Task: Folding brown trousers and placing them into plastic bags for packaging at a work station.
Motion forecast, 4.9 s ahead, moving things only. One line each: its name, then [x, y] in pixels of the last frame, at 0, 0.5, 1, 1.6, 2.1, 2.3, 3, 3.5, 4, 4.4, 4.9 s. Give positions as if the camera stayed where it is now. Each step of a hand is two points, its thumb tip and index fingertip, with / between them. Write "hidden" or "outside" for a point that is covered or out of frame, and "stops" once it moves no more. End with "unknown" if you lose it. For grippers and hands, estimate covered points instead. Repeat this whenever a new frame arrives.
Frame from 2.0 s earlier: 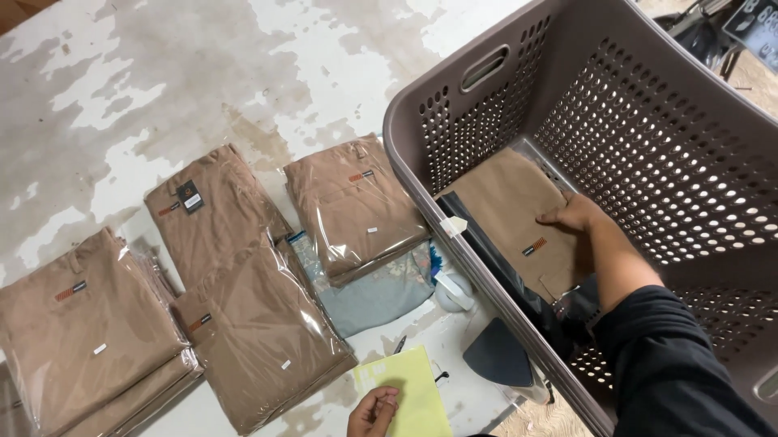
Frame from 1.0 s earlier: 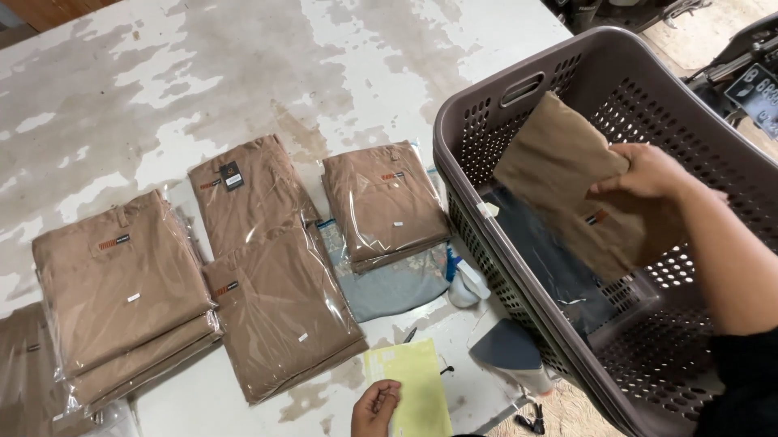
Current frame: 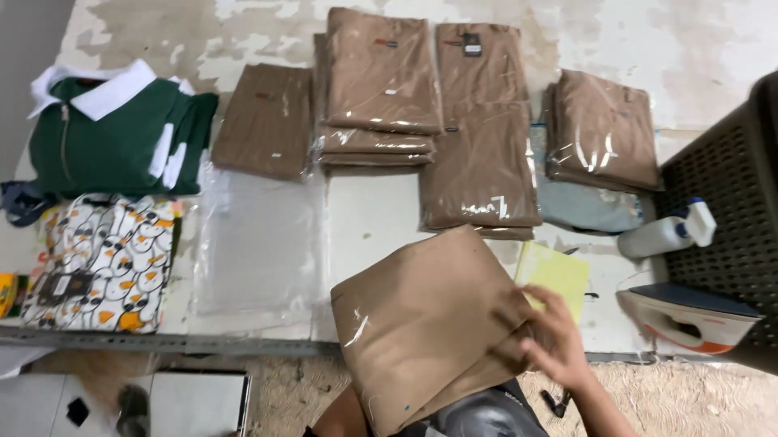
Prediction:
brown cargo trousers: [432, 325] [381, 311] [392, 320] [400, 299] [401, 303] [399, 297] [405, 299] [401, 304] stops
left hand: [401, 257]/[444, 258] [263, 290]/[316, 283] [353, 346]/[341, 336] [319, 413]/[346, 403] [333, 346]/[339, 351] [326, 346]/[332, 349] [330, 345]/[336, 351] [363, 373]/[365, 371] [329, 383]/[330, 382] [430, 381]/[455, 409] [334, 377]/[356, 363]
right hand: [522, 344]/[513, 312] [441, 299]/[449, 281] [442, 297]/[457, 276] [380, 412]/[353, 391] [343, 396]/[316, 366] [424, 408]/[426, 395] [455, 401]/[451, 389] [387, 381]/[371, 358] [402, 347]/[389, 323] [403, 345]/[393, 320] [479, 411]/[466, 401]

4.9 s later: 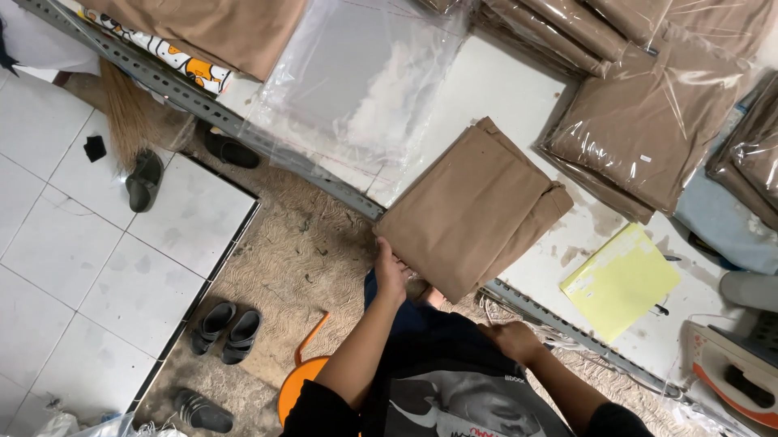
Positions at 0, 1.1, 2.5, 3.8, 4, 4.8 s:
brown cargo trousers: [474, 209] [455, 230] [456, 166] [406, 112] [411, 119] [427, 115]
left hand: [378, 238]/[397, 238] [371, 270]/[379, 262] [448, 163]/[475, 116] [417, 153]/[427, 143] [454, 240]/[466, 231] [512, 208]/[506, 209]
right hand: [484, 341]/[474, 327] [410, 281]/[384, 265] [476, 156]/[470, 188] [474, 241]/[475, 240] [474, 259]/[468, 250] [502, 241]/[536, 223]

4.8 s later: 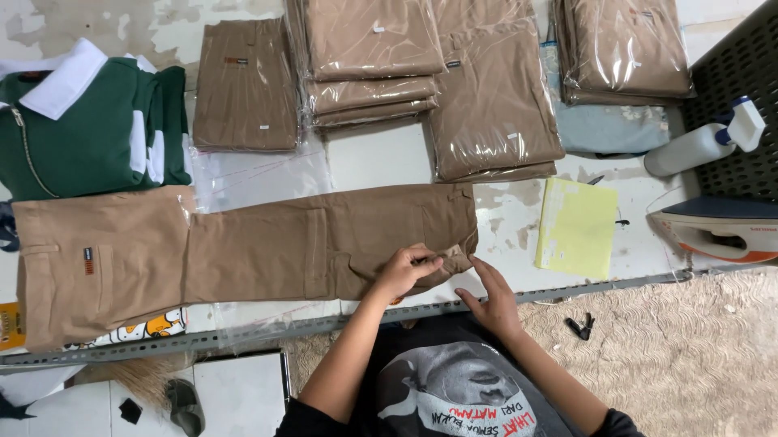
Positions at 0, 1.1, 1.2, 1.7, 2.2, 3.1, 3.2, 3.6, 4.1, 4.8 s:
brown cargo trousers: [334, 244] [324, 253] [322, 253] [322, 259] [324, 259] [322, 257] [323, 255] [322, 254] [315, 252] [321, 249]
left hand: [443, 261]/[442, 262] [373, 322]/[370, 314] [369, 321]/[367, 313] [357, 318]/[361, 284] [369, 311]/[398, 291] [387, 287]/[372, 283] [383, 286]/[377, 272] [379, 290]/[375, 276] [373, 284]/[375, 272] [396, 286]/[397, 293]
right hand: [458, 286]/[471, 256] [406, 286]/[410, 278] [410, 279]/[415, 277] [416, 270]/[406, 267] [396, 299]/[414, 295] [412, 254]/[410, 262] [407, 244]/[412, 256] [408, 233]/[408, 245] [404, 295]/[399, 286] [413, 305]/[418, 293]

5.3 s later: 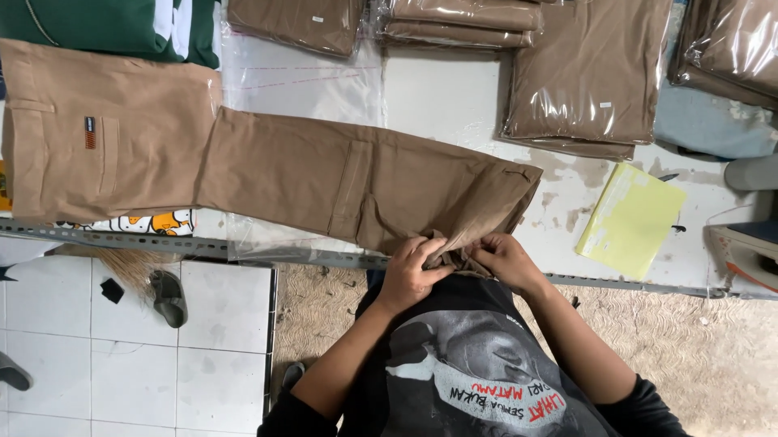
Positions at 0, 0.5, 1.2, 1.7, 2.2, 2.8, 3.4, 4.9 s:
brown cargo trousers: [365, 188] [360, 185] [366, 183] [367, 183] [373, 195] [374, 196] [376, 196] [476, 202]
left hand: [442, 257]/[455, 266] [462, 288]/[450, 275] [440, 270]/[431, 282] [462, 281]/[454, 244] [425, 242]/[422, 215] [437, 237]/[421, 231] [441, 235]/[426, 213] [483, 287]/[510, 229]
right hand: [471, 251]/[468, 258] [459, 251]/[453, 253] [452, 256]/[449, 254] [469, 325]/[476, 249] [482, 286]/[511, 260] [510, 261]/[516, 248] [484, 249]/[496, 231] [564, 231]/[530, 207]

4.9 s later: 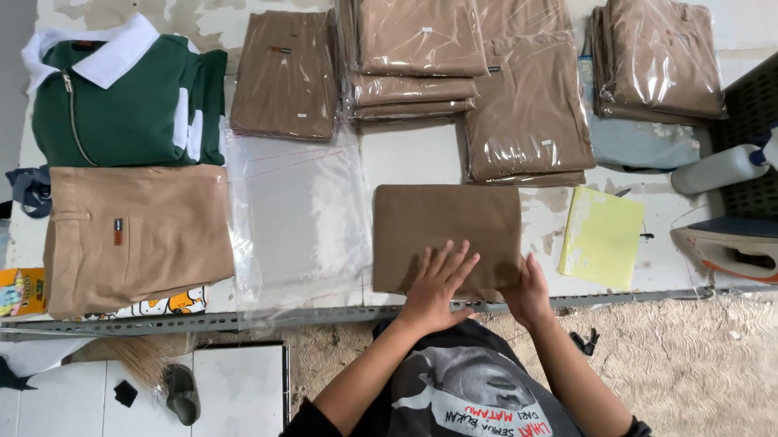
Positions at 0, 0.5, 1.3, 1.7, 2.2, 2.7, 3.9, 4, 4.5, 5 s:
brown cargo trousers: [446, 237] [448, 242] [457, 233] [480, 239] [491, 259] [462, 242] [414, 229] stops
clear plastic bag: [300, 225] [300, 225] [300, 225] [300, 225] [297, 227] [309, 202] [341, 210] stops
yellow label sheet: [602, 238] [602, 238] [602, 238] [602, 238] [602, 238] [602, 238] [556, 259] [558, 257] [564, 254] [561, 249]
ballpoint pen: [621, 193] [621, 193] [621, 193] [621, 193] [621, 193] [621, 193] [621, 193] [610, 199] [653, 226] [601, 227]
left hand: [470, 313]/[478, 254] [430, 293]/[415, 250] [426, 233]/[428, 229] [352, 287]/[331, 265] [339, 286]/[330, 266] [311, 261]/[300, 239] [527, 294]/[525, 268] [533, 289]/[523, 267] [554, 262]/[561, 235] [554, 259]/[564, 232]
right hand: [530, 250]/[500, 236] [508, 274]/[525, 248] [502, 288]/[495, 242] [519, 217]/[518, 219] [527, 253]/[537, 242] [454, 275]/[447, 273] [621, 218]/[605, 192] [620, 200]/[607, 192] [627, 226]/[604, 232] [567, 239]/[572, 239]

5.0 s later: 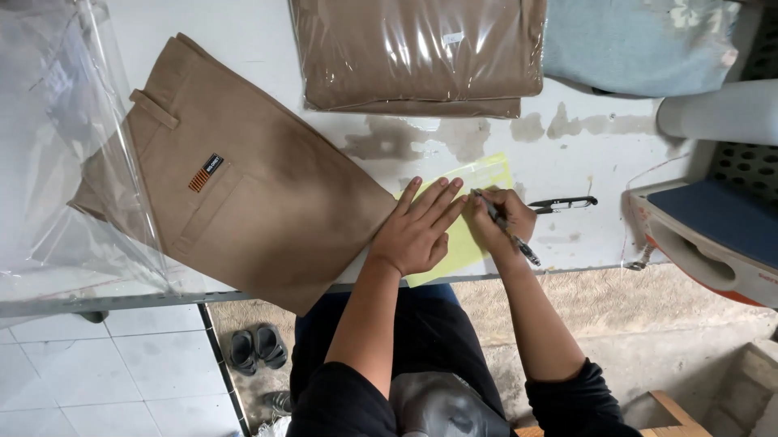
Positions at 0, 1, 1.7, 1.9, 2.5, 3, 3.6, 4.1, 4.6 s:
ballpoint pen: [507, 228] [498, 226] [501, 222] [502, 225] [529, 230] [509, 219] [514, 222] stops
right hand: [476, 199]/[483, 200] [477, 192]/[483, 209] [478, 191]/[483, 210] [484, 195]/[489, 212] [514, 197]/[517, 220] [489, 188]/[494, 205] [492, 190]/[498, 209] stops

